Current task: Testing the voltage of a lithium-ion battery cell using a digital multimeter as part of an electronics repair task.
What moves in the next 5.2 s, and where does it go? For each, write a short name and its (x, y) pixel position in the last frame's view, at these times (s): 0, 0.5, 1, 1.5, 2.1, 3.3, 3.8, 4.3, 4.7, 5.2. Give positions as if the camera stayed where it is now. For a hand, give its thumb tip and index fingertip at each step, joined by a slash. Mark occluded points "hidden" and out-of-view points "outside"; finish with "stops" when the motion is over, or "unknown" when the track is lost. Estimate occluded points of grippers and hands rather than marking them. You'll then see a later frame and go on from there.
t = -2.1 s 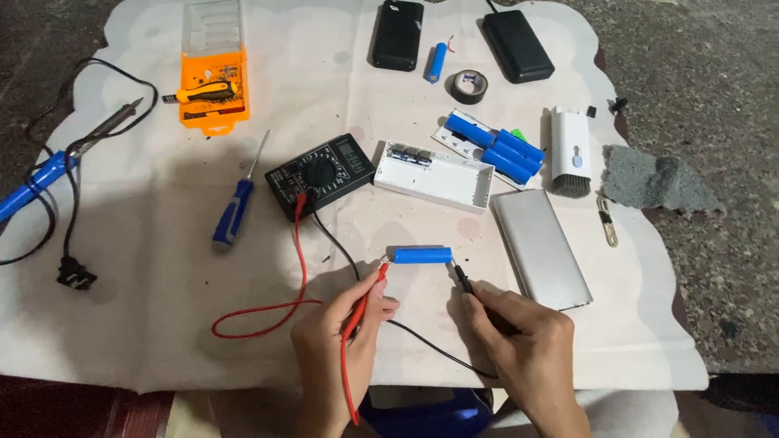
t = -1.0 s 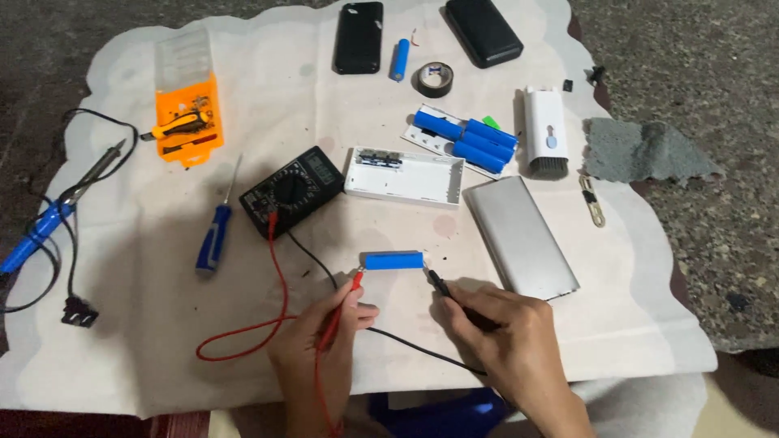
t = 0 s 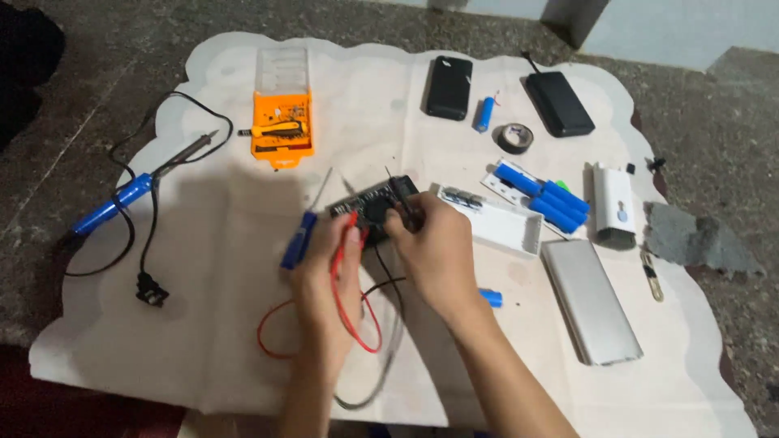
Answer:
red multimeter probe: (343, 243) (328, 224) (333, 234) (421, 302) (410, 312) (421, 319) (418, 318) (334, 230) (328, 228) (325, 229)
black multimeter probe: (403, 204) (387, 185) (464, 262) (537, 341) (535, 330) (522, 333) (523, 333) (425, 223) (379, 190) (384, 187)
left hand: (349, 230)/(357, 226) (332, 222)/(335, 205) (340, 235)/(338, 216) (433, 291)/(437, 278) (424, 303)/(420, 290) (434, 304)/(440, 294) (433, 303)/(437, 295) (339, 217)/(345, 215) (334, 215)/(336, 208) (332, 215)/(329, 209)
right hand: (393, 215)/(402, 222) (375, 206)/(385, 218) (435, 231)/(414, 251) (538, 354)/(532, 342) (534, 341)/(531, 325) (520, 343)/(521, 324) (520, 342)/(522, 324) (410, 219)/(406, 228) (379, 210)/(399, 217) (373, 202)/(400, 217)

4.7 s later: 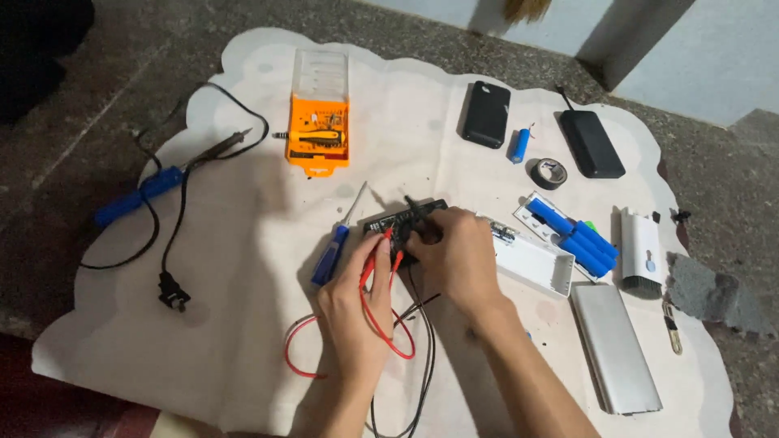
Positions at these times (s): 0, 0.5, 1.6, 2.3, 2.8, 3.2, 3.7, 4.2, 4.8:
red multimeter probe: (375, 258) (371, 258) (468, 367) (460, 375) stops
black multimeter probe: (420, 219) (429, 219) (561, 387) (554, 382) stops
left hand: (384, 247)/(384, 238) (380, 246)/(376, 238) (474, 361)/(475, 349) (469, 361)/(469, 349) (472, 367)/(475, 354) stops
right hand: (417, 239)/(439, 250) (416, 233)/(443, 252) (561, 393)/(552, 379) (553, 392)/(551, 378) (550, 392)/(550, 379) (550, 392)/(550, 379) (545, 389)/(552, 390) stops

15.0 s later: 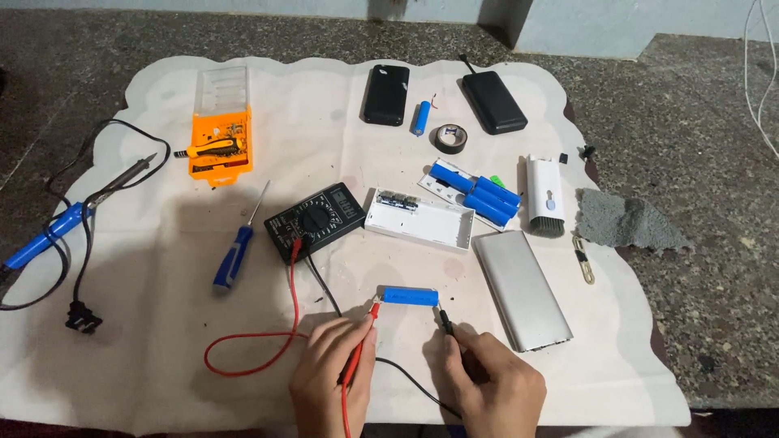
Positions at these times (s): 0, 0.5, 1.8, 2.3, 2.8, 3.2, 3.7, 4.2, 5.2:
black multimeter probe: (453, 336) (453, 337) (454, 337) (453, 338) (453, 337) (452, 335) (451, 338) (453, 340) (440, 290)
right hand: (450, 343)/(454, 333) (448, 344)/(451, 336) (448, 344)/(452, 337) (447, 344)/(451, 339) (448, 342)/(451, 331) (448, 344)/(451, 333) (445, 344)/(449, 332) (442, 345)/(451, 332) (410, 295)/(426, 276)

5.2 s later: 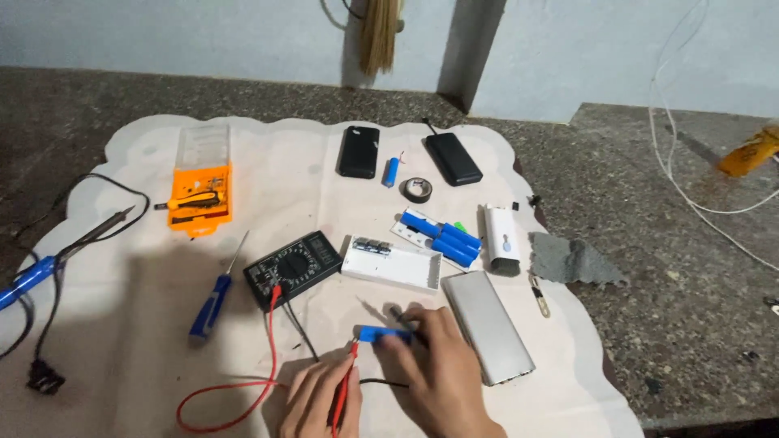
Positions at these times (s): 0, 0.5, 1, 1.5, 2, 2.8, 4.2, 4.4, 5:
red multimeter probe: (344, 383) (346, 378) (349, 382) (327, 363) (326, 355) (313, 351) (338, 350) (328, 347) (341, 352)
black multimeter probe: (415, 330) (413, 331) (414, 335) (410, 328) (443, 347) (436, 347) stops
blue lithium-ion cell: (385, 335) (393, 316) (389, 315) (383, 318) (391, 313) stops
left hand: (351, 363)/(354, 359) (355, 366)/(354, 356) (357, 369)/(355, 359) (341, 356)/(341, 343) (339, 348)/(341, 336) (326, 339)/(326, 331) (354, 342)/(357, 332) (342, 335)/(342, 321) (354, 339)/(353, 332)
right hand: (387, 336)/(401, 317) (408, 326)/(401, 307) (403, 329)/(400, 312) (406, 327)/(400, 300) (437, 351)/(434, 327) (434, 353)/(429, 327) (435, 350)/(429, 325) (436, 349)/(432, 325) (432, 352)/(425, 332)

